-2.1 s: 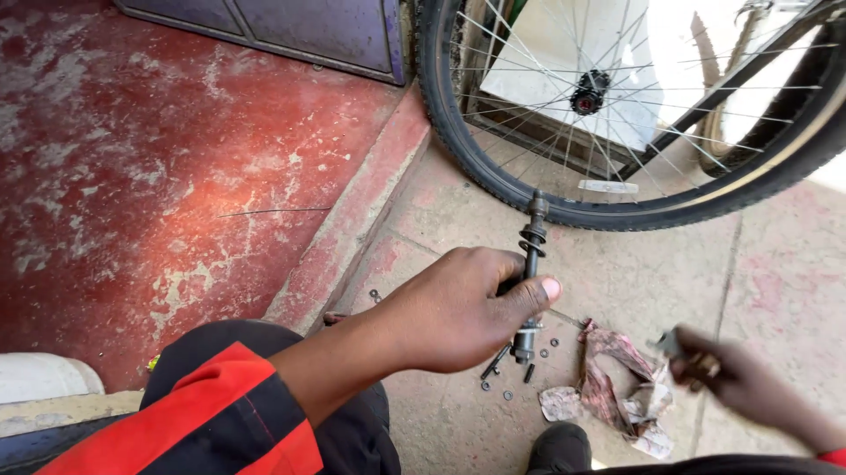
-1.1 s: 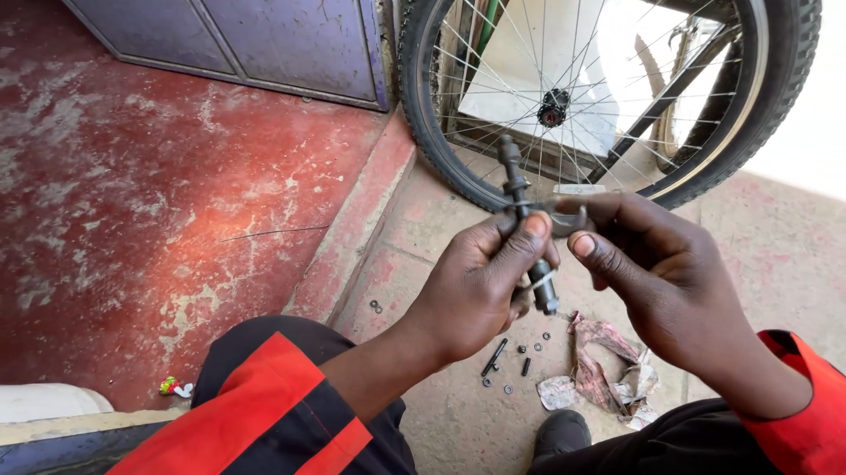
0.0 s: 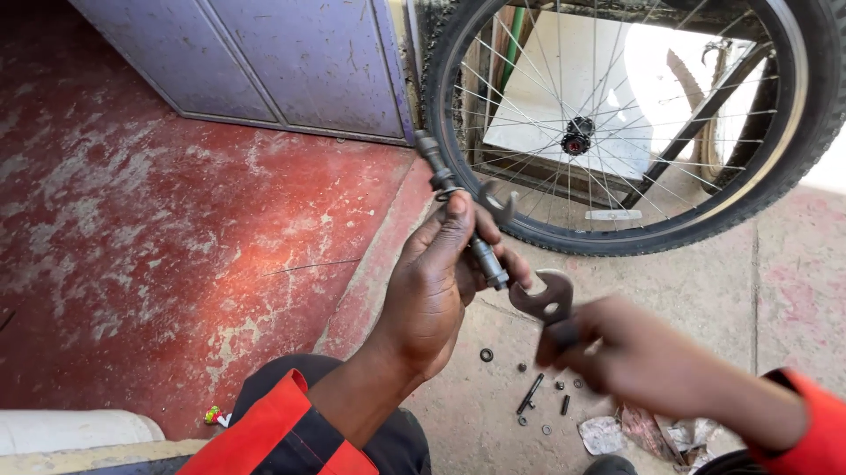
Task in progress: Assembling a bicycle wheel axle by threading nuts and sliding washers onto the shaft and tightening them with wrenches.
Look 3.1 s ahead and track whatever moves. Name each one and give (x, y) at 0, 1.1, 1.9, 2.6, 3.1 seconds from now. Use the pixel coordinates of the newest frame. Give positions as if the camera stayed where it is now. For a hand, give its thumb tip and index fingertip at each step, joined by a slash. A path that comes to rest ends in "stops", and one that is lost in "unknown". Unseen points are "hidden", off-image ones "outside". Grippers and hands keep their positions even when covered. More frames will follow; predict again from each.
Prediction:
steel wheel axle with nuts and washers: (461, 211) (613, 241) (581, 245) (575, 257) (590, 321)
silver open-end wrench: (489, 231) (425, 246) (478, 269) (484, 324) (494, 376)
flat cone wrench with red handle: (560, 330) (699, 259) (721, 250) (718, 267) (767, 374)
left hand: (460, 200)/(490, 239) (457, 216)/(475, 224) (500, 263)/(516, 270) (518, 293)/(510, 272) (541, 342)/(542, 321)
right hand: (563, 358)/(542, 377) (661, 211)/(638, 208) (640, 241)/(609, 226) (626, 259)/(601, 247) (659, 343)/(626, 324)

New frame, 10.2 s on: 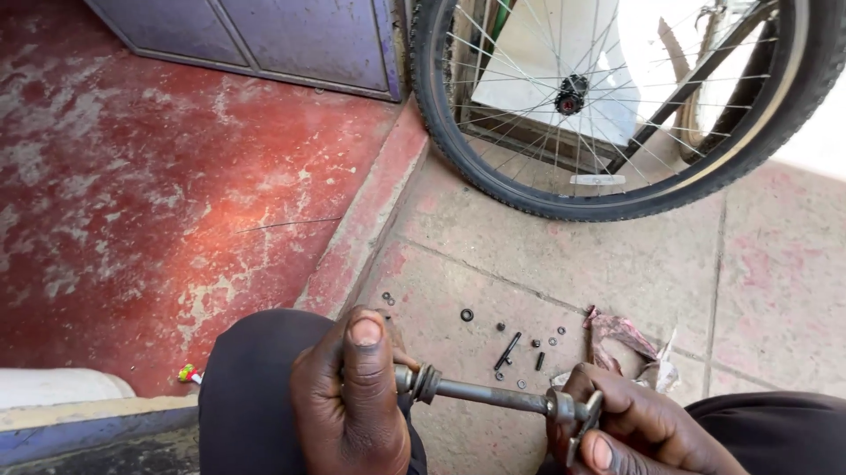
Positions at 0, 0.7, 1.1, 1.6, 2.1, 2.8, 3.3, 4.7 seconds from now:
steel wheel axle with nuts and washers: (482, 395) (492, 434) (477, 466) (451, 465) (427, 463) (475, 416) (500, 415) (496, 440)
silver open-end wrench: hidden (410, 365) (402, 354) (403, 351) (401, 352) (392, 362) (423, 402) hidden
flat cone wrench with red handle: (582, 435) (615, 440) (626, 458) (632, 465) (626, 463) (572, 413) (591, 442) (641, 419)
left hand: (360, 325)/(394, 371) (364, 358)/(393, 401) (371, 411)/(410, 431) (397, 438)/(413, 448) (394, 428)/(412, 441) (349, 355)/(387, 389) (423, 312)/(404, 370) (398, 318)/(417, 371)
right hand: (587, 443)/(576, 459) outside/(591, 462) outside outside outside (556, 449)/(552, 441) (573, 474)/(567, 464) (601, 453)/(598, 424)

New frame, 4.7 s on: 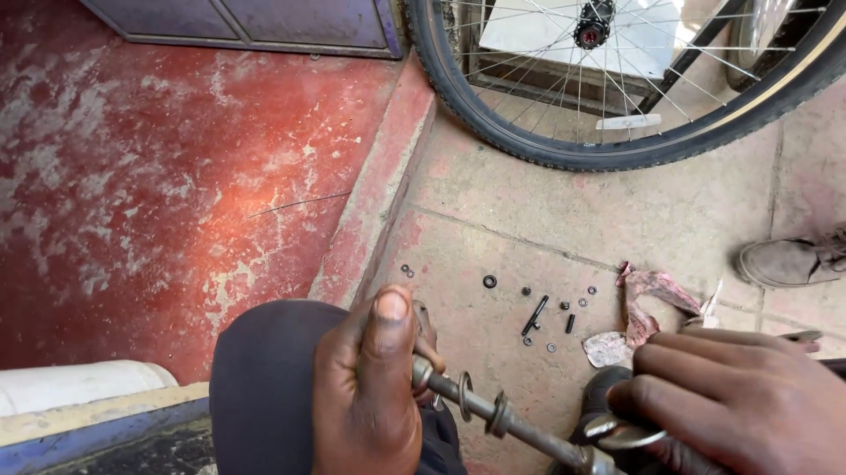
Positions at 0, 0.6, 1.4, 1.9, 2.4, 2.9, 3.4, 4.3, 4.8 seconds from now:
steel wheel axle with nuts and washers: (516, 427) (512, 436) (506, 404) (504, 404) (513, 399) (513, 381) (523, 383) (515, 421) (539, 203)
silver open-end wrench: hidden hidden (406, 349) (406, 348) (429, 350) hidden hidden hidden (437, 223)
flat cone wrench with red handle: (687, 398) (678, 410) (586, 444) (588, 439) (602, 427) (617, 425) (618, 419) (663, 356) (704, 260)
left hand: (395, 300)/(423, 355) (397, 319)/(412, 378) (343, 342)/(408, 376) (340, 348)/(384, 361) (354, 343)/(383, 343) (358, 309)/(422, 357) (372, 309)/(430, 350) (490, 292)/(456, 348) (466, 74)/(432, 156)
right hand: (639, 438)/(635, 402) (628, 460)/(613, 422) (592, 432)/(583, 470) (597, 436)/(567, 445) (602, 423)/(574, 445) (620, 429)/(595, 437) (623, 425)/(585, 432) (583, 462)/(608, 464) (685, 277)/(670, 296)

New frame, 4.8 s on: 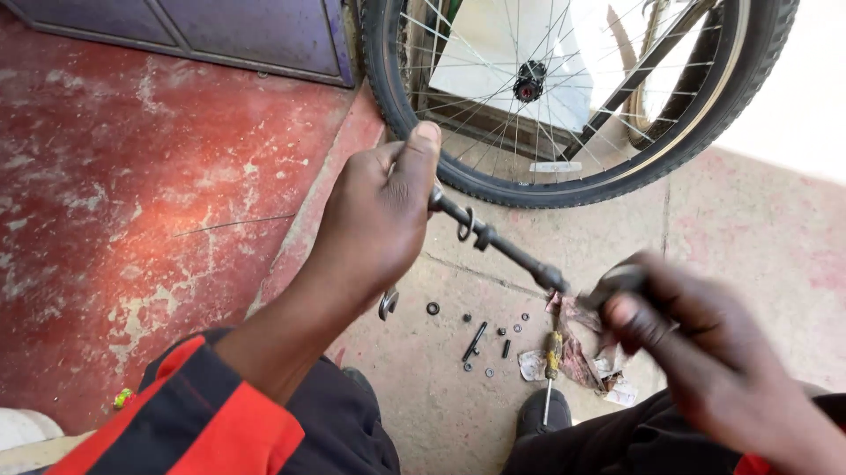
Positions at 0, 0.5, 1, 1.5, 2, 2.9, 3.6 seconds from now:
steel wheel axle with nuts and washers: (497, 241) (503, 255) (536, 277) (490, 340) (482, 238) (535, 265) (545, 280)
silver open-end wrench: (403, 257) (417, 266) (447, 262) (445, 263) (404, 215) (445, 284) (458, 294)
flat cone wrench with red handle: (628, 293) (553, 365) (586, 353) (639, 317) (608, 290) (593, 354) (611, 349)
left hand: (434, 124)/(401, 194) (416, 140)/(400, 218) (429, 161)/(429, 242) (472, 240)/(438, 297) (404, 128)/(390, 213) (416, 163)/(419, 242) (426, 176)/(431, 247)
right hand: (615, 307)/(602, 324) (569, 328)/(551, 365) (601, 332)/(578, 362) (579, 402)/(569, 388) (599, 304)/(593, 337) (610, 318)/(598, 359) (630, 330)/(609, 353)

